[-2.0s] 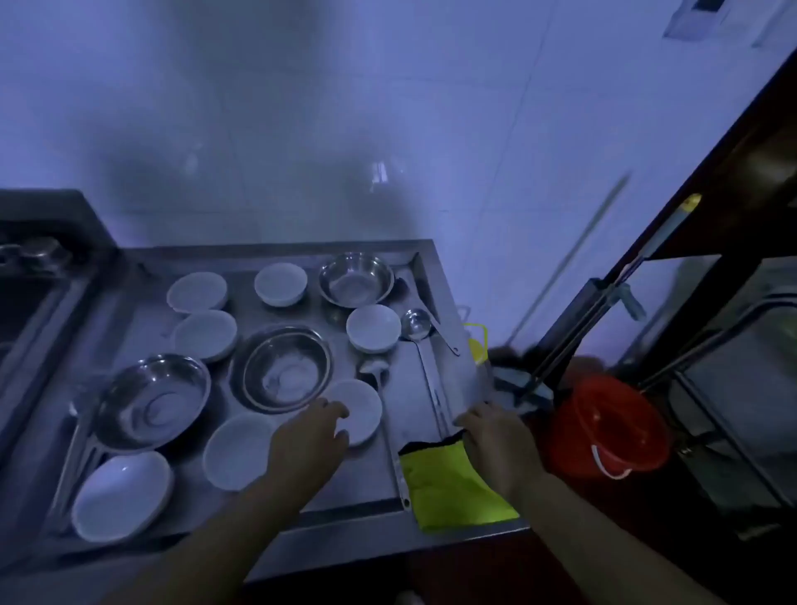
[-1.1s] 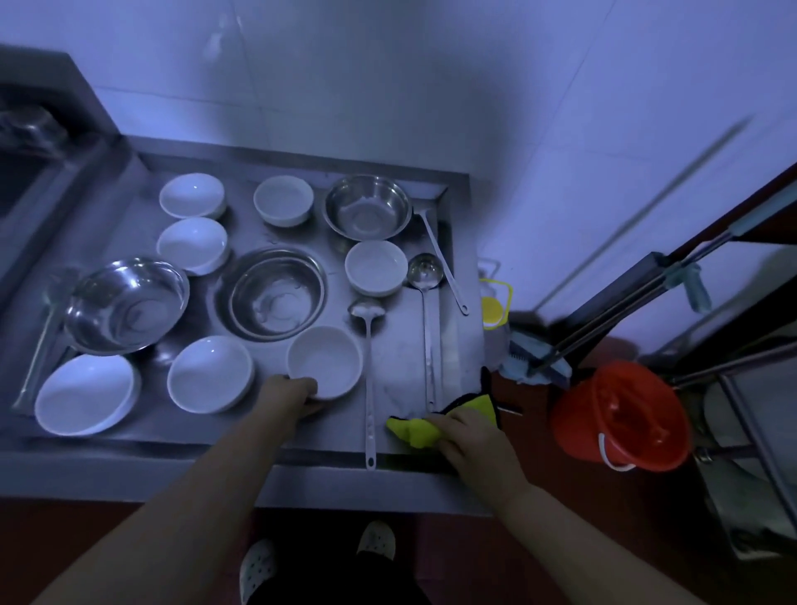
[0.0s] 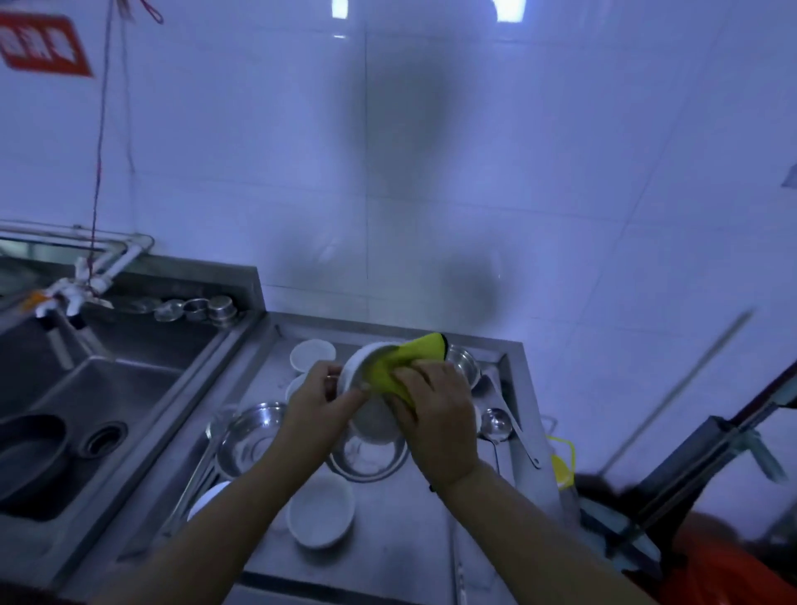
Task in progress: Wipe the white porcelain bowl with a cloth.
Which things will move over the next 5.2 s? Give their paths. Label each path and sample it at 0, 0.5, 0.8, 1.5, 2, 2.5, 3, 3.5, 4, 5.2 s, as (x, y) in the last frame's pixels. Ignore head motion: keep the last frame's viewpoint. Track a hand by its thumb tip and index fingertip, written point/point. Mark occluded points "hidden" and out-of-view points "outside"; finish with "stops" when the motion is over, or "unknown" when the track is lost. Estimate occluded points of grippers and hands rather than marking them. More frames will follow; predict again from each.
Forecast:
yellow-green cloth with black trim: (405, 362) (381, 385) (378, 401) (388, 410) (395, 411) (395, 390) (401, 385) (413, 375) (414, 387) (416, 422)
white porcelain bowl: (374, 390) (374, 373) (388, 361) (418, 350) (409, 368) (423, 344) (423, 329) (428, 321) (429, 346) (420, 349)
left hand: (369, 385)/(356, 377) (357, 354)/(365, 338) (363, 343)/(382, 322) (388, 324)/(413, 304) (404, 327)/(430, 310) (398, 312)/(415, 295) (389, 318)/(406, 294) (403, 322)/(406, 289) (410, 329)/(425, 302) (395, 312)/(415, 297)
right hand: (389, 385)/(398, 374) (357, 440)/(354, 404) (365, 434)/(373, 382) (371, 422)/(385, 377) (408, 399)/(403, 392) (403, 388)/(392, 373) (392, 373)/(388, 353) (403, 358)/(400, 340) (423, 380)/(410, 374) (390, 418)/(401, 389)

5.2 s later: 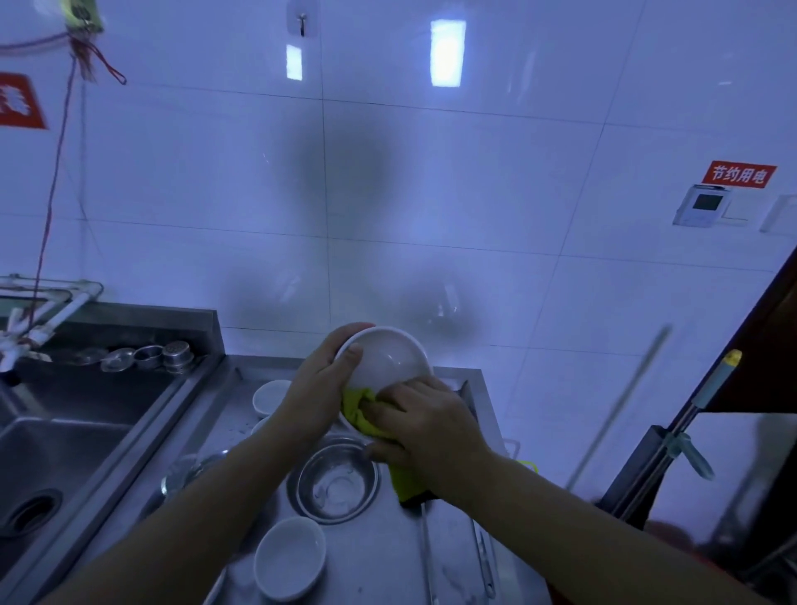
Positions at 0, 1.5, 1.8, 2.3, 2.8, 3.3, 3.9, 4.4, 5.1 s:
yellow-green cloth with black trim: (384, 439) (418, 379) (445, 407) (448, 398) (436, 407) (442, 392) (439, 395) (440, 406) (416, 433)
white porcelain bowl: (384, 375) (419, 373) (417, 396) (415, 383) (397, 350) (400, 353) (405, 360) (412, 363) (381, 427)
left hand: (360, 342)/(377, 328) (406, 394)/(416, 367) (404, 402)/(419, 378) (395, 389)/(414, 371) (367, 354)/(386, 337) (380, 348)/(388, 340) (386, 355)/(400, 350) (384, 363)/(404, 354) (369, 413)/(384, 407)
right hand: (360, 441)/(368, 414) (406, 397)/(393, 365) (440, 342)/(420, 332) (449, 332)/(422, 315) (429, 374)/(411, 351) (445, 343)/(432, 311) (465, 350)/(444, 329) (467, 360)/(455, 327) (409, 375)/(396, 371)

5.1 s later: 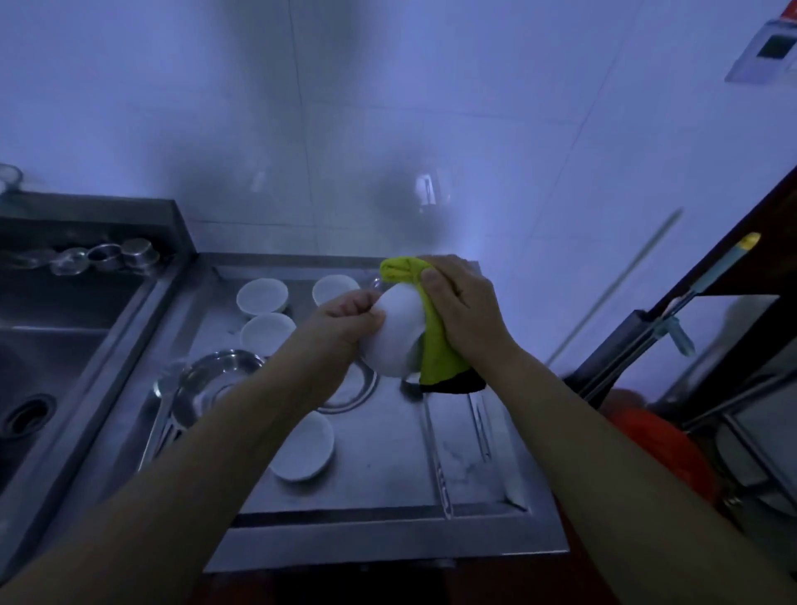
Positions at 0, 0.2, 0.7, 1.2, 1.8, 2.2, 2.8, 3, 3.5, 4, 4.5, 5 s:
yellow-green cloth with black trim: (436, 334) (465, 379) (524, 433) (491, 417) (444, 399) (418, 391) (311, 362) (257, 315) (243, 347) (233, 389) (267, 309) (266, 316)
white porcelain bowl: (397, 329) (405, 324) (393, 436) (394, 450) (388, 457) stops
white porcelain bowl: (303, 445) (303, 445) (303, 445) (303, 445) (302, 437) (272, 405) (235, 356) (222, 318) (232, 302) (254, 278) (264, 244) (275, 274)
left hand: (381, 314)/(400, 308) (376, 320)/(394, 316) (397, 471)/(402, 463) (393, 538)/(399, 505) (297, 463)/(289, 455) (273, 435)/(249, 415) (231, 383)/(198, 358) (196, 327)/(180, 320) (176, 287)/(199, 253) (202, 251)/(221, 225) (228, 235)/(221, 195) (235, 252)/(250, 216)
right hand: (428, 269)/(410, 265) (467, 324)/(457, 326) (542, 396)/(535, 384) (497, 373)/(489, 371) (447, 357)/(439, 349) (419, 349)/(409, 340) (296, 335)/(300, 323) (234, 330)/(245, 313) (227, 373)/(191, 340) (209, 352)/(198, 316) (249, 307)/(238, 297) (276, 323)/(261, 318)

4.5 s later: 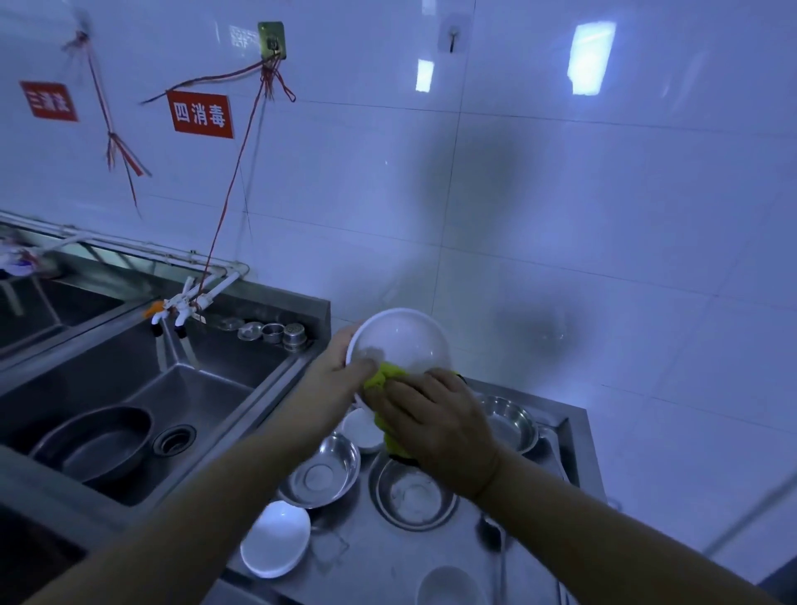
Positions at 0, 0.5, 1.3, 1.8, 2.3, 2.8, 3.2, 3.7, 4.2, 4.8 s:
yellow-green cloth with black trim: (389, 405) (386, 410) (382, 446) (391, 441) (415, 447) (391, 455) (419, 426) (390, 435) (435, 437) (445, 417)
white porcelain bowl: (398, 358) (400, 380) (393, 382) (395, 381) (382, 397) (373, 394) (378, 412) (397, 394) (416, 395) (414, 390)
left hand: (379, 348)/(382, 322) (380, 360)/(395, 338) (368, 381)/(375, 354) (377, 388)/(379, 358) (365, 368)/(379, 345) (351, 361)/(371, 342) (363, 385)/(400, 362) (377, 372)/(397, 351) (381, 438)/(401, 399) (401, 405)/(411, 403)
right hand: (378, 401)/(372, 391) (391, 417)/(382, 411) (373, 425)/(362, 411) (384, 420)/(371, 410) (393, 413)/(379, 399) (380, 455)/(355, 446) (384, 413)/(360, 401) (388, 453)/(373, 434) (426, 444)/(413, 427) (432, 403)/(440, 363)

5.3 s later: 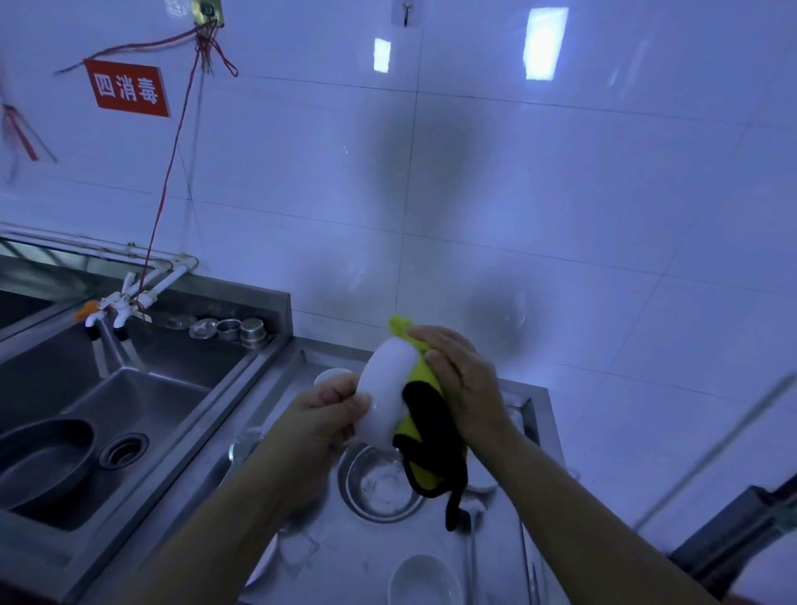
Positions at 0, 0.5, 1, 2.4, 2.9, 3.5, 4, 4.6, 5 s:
yellow-green cloth with black trim: (427, 418) (409, 426) (412, 422) (397, 406) (378, 415) (364, 422) (496, 495) (526, 511) (504, 509)
white porcelain bowl: (391, 392) (380, 369) (372, 358) (373, 371) (361, 368) (349, 384) (417, 496) (421, 573) (426, 585)
left hand: (373, 401)/(390, 385) (341, 375)/(363, 362) (341, 358)/(360, 344) (348, 373)/(365, 367) (328, 369)/(351, 357) (348, 391)/(356, 399) (402, 501)/(404, 514) outside outside
right hand: (426, 346)/(407, 327) (406, 400)/(397, 371) (410, 385)/(396, 366) (405, 372)/(397, 336) (410, 358)/(404, 332) (358, 373)/(350, 372) (503, 446)/(494, 434) (533, 462)/(523, 450) (507, 458)/(497, 447)

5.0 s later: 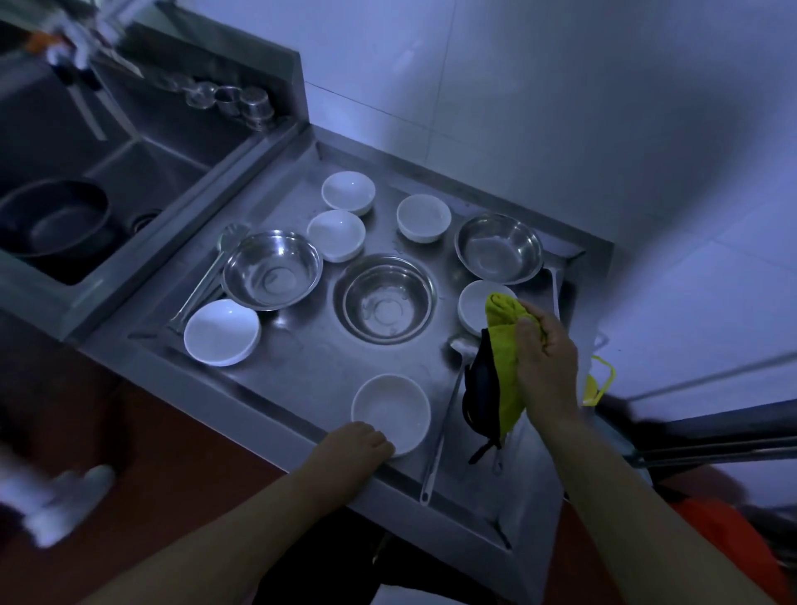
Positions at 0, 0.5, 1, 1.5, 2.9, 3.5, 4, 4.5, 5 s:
yellow-green cloth with black trim: (496, 372) (401, 354) (321, 338) (267, 322) (136, 207) (153, 169) (175, 188) (184, 173) (172, 150)
white porcelain bowl: (391, 413) (361, 405) stops
white porcelain bowl: (222, 332) (222, 332) (225, 335) (174, 296) (152, 183) (205, 137) (202, 169) (222, 143) (224, 115)
left hand: (363, 501)/(375, 482) (224, 365)/(201, 339) (184, 349)/(185, 345) (143, 329)/(123, 296) (34, 120)/(73, 97) (117, 86)/(116, 49) (132, 83)/(150, 69) (109, 66)/(159, 50) (126, 68)/(119, 14)
right hand: (521, 319)/(512, 303) (421, 298)/(412, 283) (348, 284)/(332, 266) (292, 267)/(271, 249) (143, 217)/(129, 206) (135, 165)/(132, 157) (177, 201)/(158, 185) (182, 181)/(165, 164) (148, 150)/(138, 132)

